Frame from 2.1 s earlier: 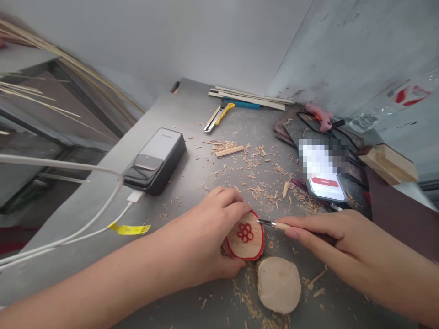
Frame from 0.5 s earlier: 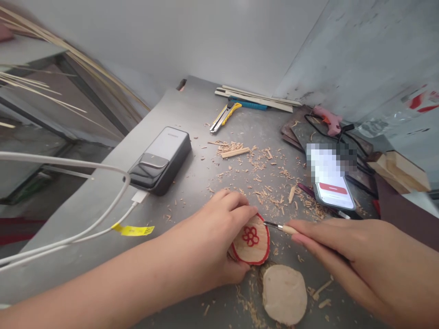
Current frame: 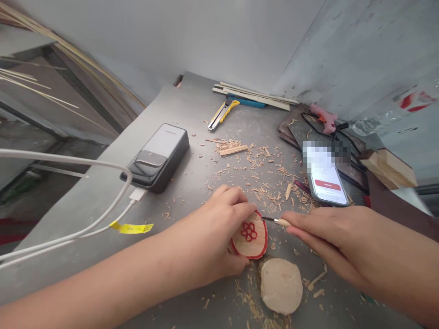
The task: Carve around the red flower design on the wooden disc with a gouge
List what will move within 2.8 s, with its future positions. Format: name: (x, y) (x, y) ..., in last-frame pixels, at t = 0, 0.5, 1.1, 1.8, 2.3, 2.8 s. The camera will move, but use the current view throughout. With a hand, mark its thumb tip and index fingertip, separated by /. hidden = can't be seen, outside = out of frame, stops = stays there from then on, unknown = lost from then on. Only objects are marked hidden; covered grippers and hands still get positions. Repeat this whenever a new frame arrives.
wooden-handled carving gouge: hidden (293, 236) (305, 230) (298, 227) stops
left hand: (243, 255)/(256, 224) (244, 256)/(258, 213) (253, 259)/(258, 210) (257, 259)/(260, 205) (262, 262)/(253, 209) (259, 258)/(253, 212)

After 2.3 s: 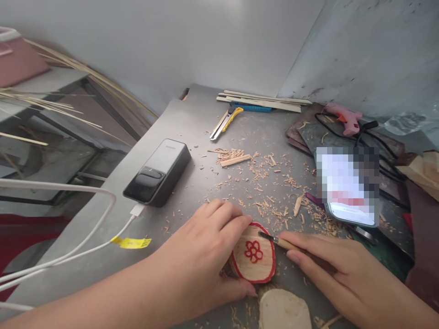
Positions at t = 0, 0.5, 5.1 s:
left hand: (260, 292)/(253, 226) (256, 285)/(254, 229) (251, 277)/(247, 247)

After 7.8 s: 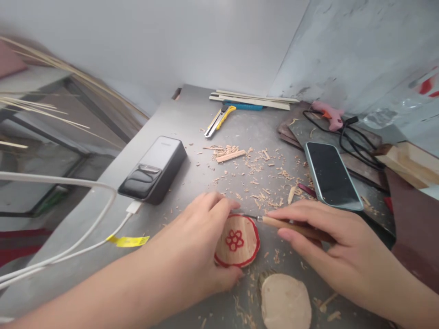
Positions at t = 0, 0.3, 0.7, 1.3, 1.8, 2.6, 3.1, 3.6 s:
wooden disc with red flower: (236, 240) (239, 229) (242, 225) (241, 224) (243, 226) (245, 229) stops
wooden-handled carving gouge: (288, 227) (291, 233) (297, 223) (294, 230) (296, 222) (290, 230) (297, 228) (302, 225)
left hand: (232, 265)/(240, 216) (230, 245)/(248, 205) (235, 243)/(250, 202) (238, 243)/(248, 199) (238, 246)/(251, 199) (240, 251)/(254, 203) (244, 254)/(252, 203) (245, 254)/(255, 207)
right hand: (280, 225)/(267, 216) (291, 233)/(270, 222) (299, 226)/(276, 210) (299, 235)/(271, 220) (305, 232)/(273, 214) (308, 239)/(265, 227) (313, 241)/(272, 224) (297, 241)/(274, 224)

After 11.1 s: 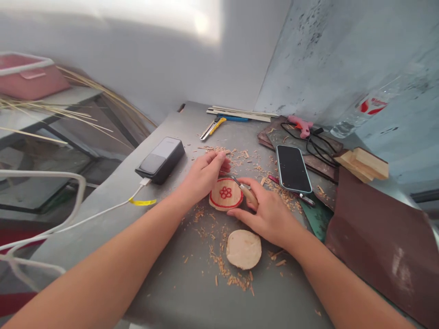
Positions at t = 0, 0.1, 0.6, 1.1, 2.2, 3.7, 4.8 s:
wooden disc with red flower: (226, 193) (232, 184) (237, 180) (226, 173) stops
wooden-handled carving gouge: (247, 193) (256, 190) (267, 193) (257, 199) (256, 200) stops
left hand: (227, 150)/(230, 162) (230, 149)/(233, 161) (232, 151)/(249, 172) (221, 145)/(244, 154) (217, 151)/(239, 149) (211, 154)/(230, 150) (218, 155)/(237, 152)
right hand: (229, 209)/(235, 182) (234, 203)/(241, 176) (244, 198)/(257, 163) (253, 194)/(248, 197) (252, 196)/(244, 193) (250, 199)/(242, 198) (248, 196)/(246, 212)

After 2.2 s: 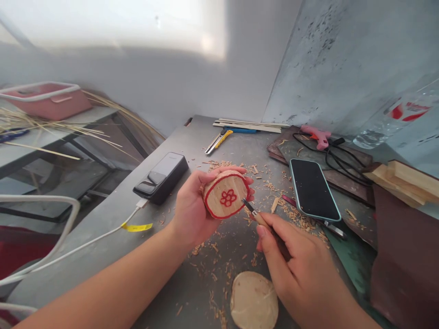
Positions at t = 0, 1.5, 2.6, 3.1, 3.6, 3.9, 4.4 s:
wooden disc with red flower: (227, 196) (223, 198) (226, 199) (224, 208) (227, 204) (225, 200) (225, 201)
wooden-handled carving gouge: (268, 229) (268, 232) (261, 229) (259, 261) (265, 244) (263, 232) (264, 238)
left hand: (218, 172)/(244, 169) (210, 176)/(233, 171) (220, 176)/(242, 172) (220, 176)/(244, 175) (217, 176)/(241, 176) (216, 175)/(243, 175) (216, 174)/(242, 172)
right hand: (262, 228)/(253, 223) (260, 235)/(250, 231) (257, 227)/(256, 247) (256, 229)/(252, 244) (252, 230)/(250, 248) (253, 228)/(254, 252) (255, 230)/(252, 247)

